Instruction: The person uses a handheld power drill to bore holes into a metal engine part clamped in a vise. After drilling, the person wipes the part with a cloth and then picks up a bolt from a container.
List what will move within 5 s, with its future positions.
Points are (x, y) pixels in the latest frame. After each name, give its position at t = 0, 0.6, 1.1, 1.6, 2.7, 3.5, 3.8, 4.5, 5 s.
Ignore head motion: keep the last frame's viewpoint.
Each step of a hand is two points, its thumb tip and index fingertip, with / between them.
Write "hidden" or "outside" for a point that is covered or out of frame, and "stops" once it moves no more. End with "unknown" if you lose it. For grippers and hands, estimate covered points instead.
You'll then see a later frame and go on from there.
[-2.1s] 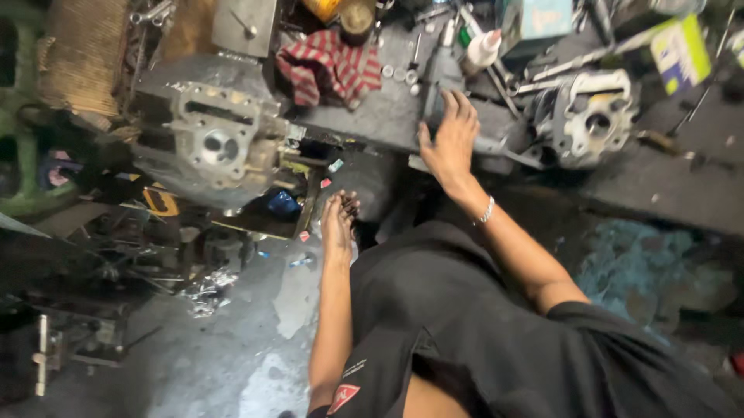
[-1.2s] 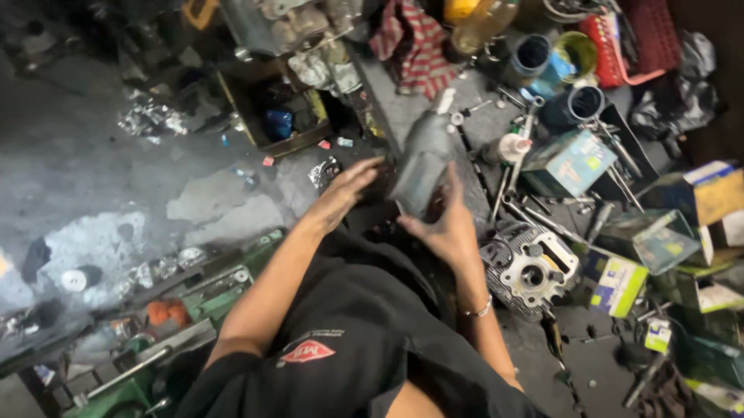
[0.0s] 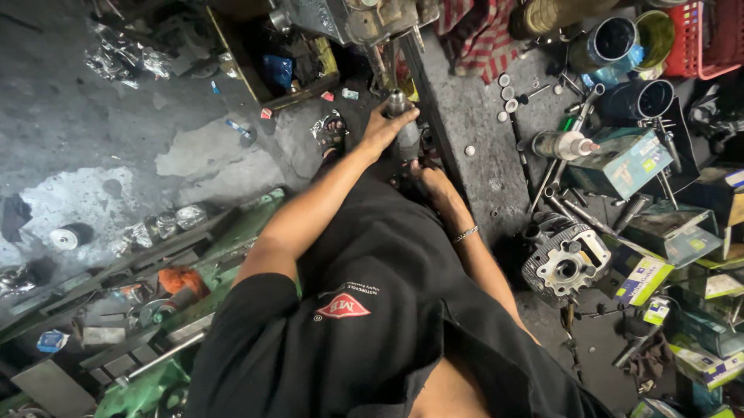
grey handheld power drill: (407, 135) (403, 133) (400, 132) (400, 129) (401, 132) (406, 150) (408, 144) (411, 130) (409, 132)
left hand: (419, 110)/(413, 105) (416, 108)/(410, 100) (415, 99)/(409, 96) (417, 89)/(414, 95) (417, 97)/(412, 98) (397, 82)/(406, 93) (395, 61)/(406, 77) (382, 55)/(394, 45) (389, 63)/(396, 55)
right hand: (411, 162)/(405, 163) (409, 156)/(406, 152) (401, 148)/(398, 158) (405, 149)/(401, 156) (411, 155)/(407, 153) (415, 183)/(413, 185) (416, 173)/(413, 177) (417, 154)/(414, 161) (416, 158)/(411, 160)

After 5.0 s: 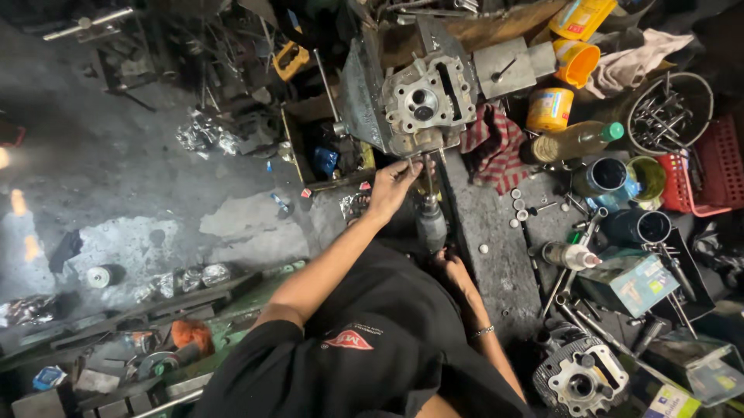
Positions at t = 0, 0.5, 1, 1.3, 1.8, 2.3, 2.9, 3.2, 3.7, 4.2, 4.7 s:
left hand: (419, 168)/(426, 162) (422, 173)/(428, 168) (414, 168)/(432, 177) (410, 163)/(433, 169) (410, 161)/(430, 161) (409, 165)/(435, 165) (413, 165)/(437, 160) (410, 167)/(437, 163) (411, 166)/(440, 169) (423, 171)/(430, 176) (432, 218)/(436, 196)
right hand: (435, 250)/(431, 251) (439, 254)/(434, 256) (435, 260)/(434, 266) (433, 256)/(432, 259) stops

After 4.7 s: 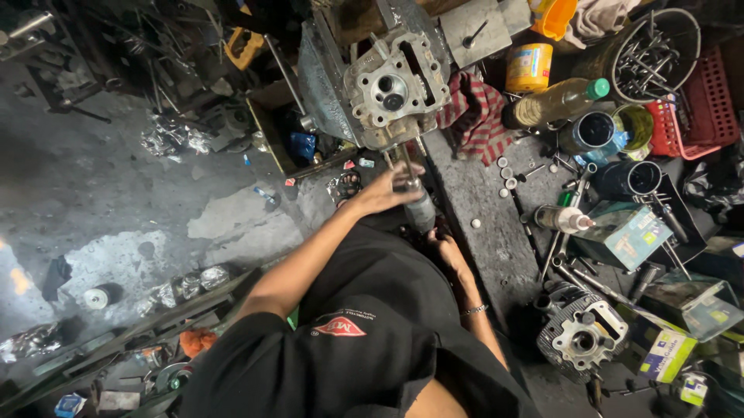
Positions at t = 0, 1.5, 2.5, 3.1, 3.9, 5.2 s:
left hand: (420, 197)/(421, 173) (418, 212)/(415, 183) stops

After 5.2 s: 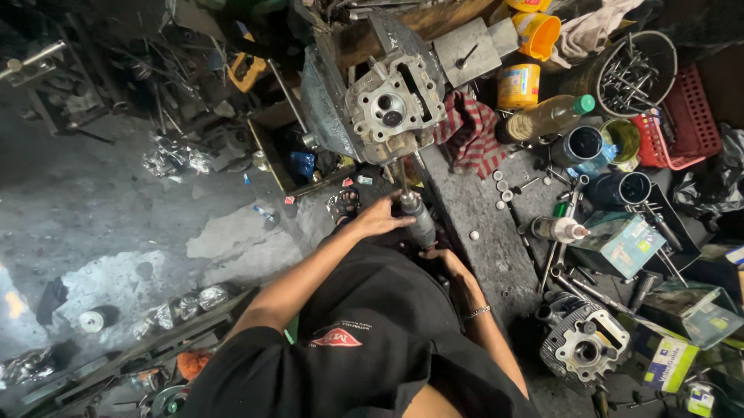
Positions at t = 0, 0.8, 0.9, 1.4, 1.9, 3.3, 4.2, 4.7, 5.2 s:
left hand: (416, 221)/(418, 196) (417, 221)/(416, 194) (417, 222)/(415, 193) (418, 217)/(416, 193) (417, 219)/(405, 188) (402, 158)/(417, 168) (400, 160)/(414, 167) (404, 159)/(416, 168) (401, 158)/(409, 165)

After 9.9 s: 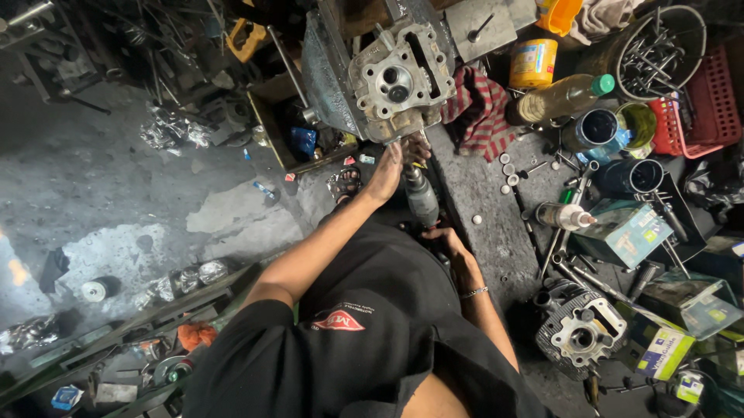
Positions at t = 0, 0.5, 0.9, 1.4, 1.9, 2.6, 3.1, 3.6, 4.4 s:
left hand: (395, 135)/(423, 140) (403, 140)/(422, 149) (402, 146)/(414, 154) (395, 148)/(406, 159) (388, 148)/(403, 157) (394, 145)/(416, 152) (423, 203)/(424, 187) (424, 199)/(421, 186) (423, 195)/(418, 183)
right hand: (425, 233)/(424, 229) (423, 231)/(421, 232) (417, 229)/(416, 234) (411, 231)/(411, 236) (413, 240)/(402, 232) (416, 240)/(411, 233) (428, 224)/(418, 229) (432, 217)/(415, 229) (421, 225)/(415, 221)

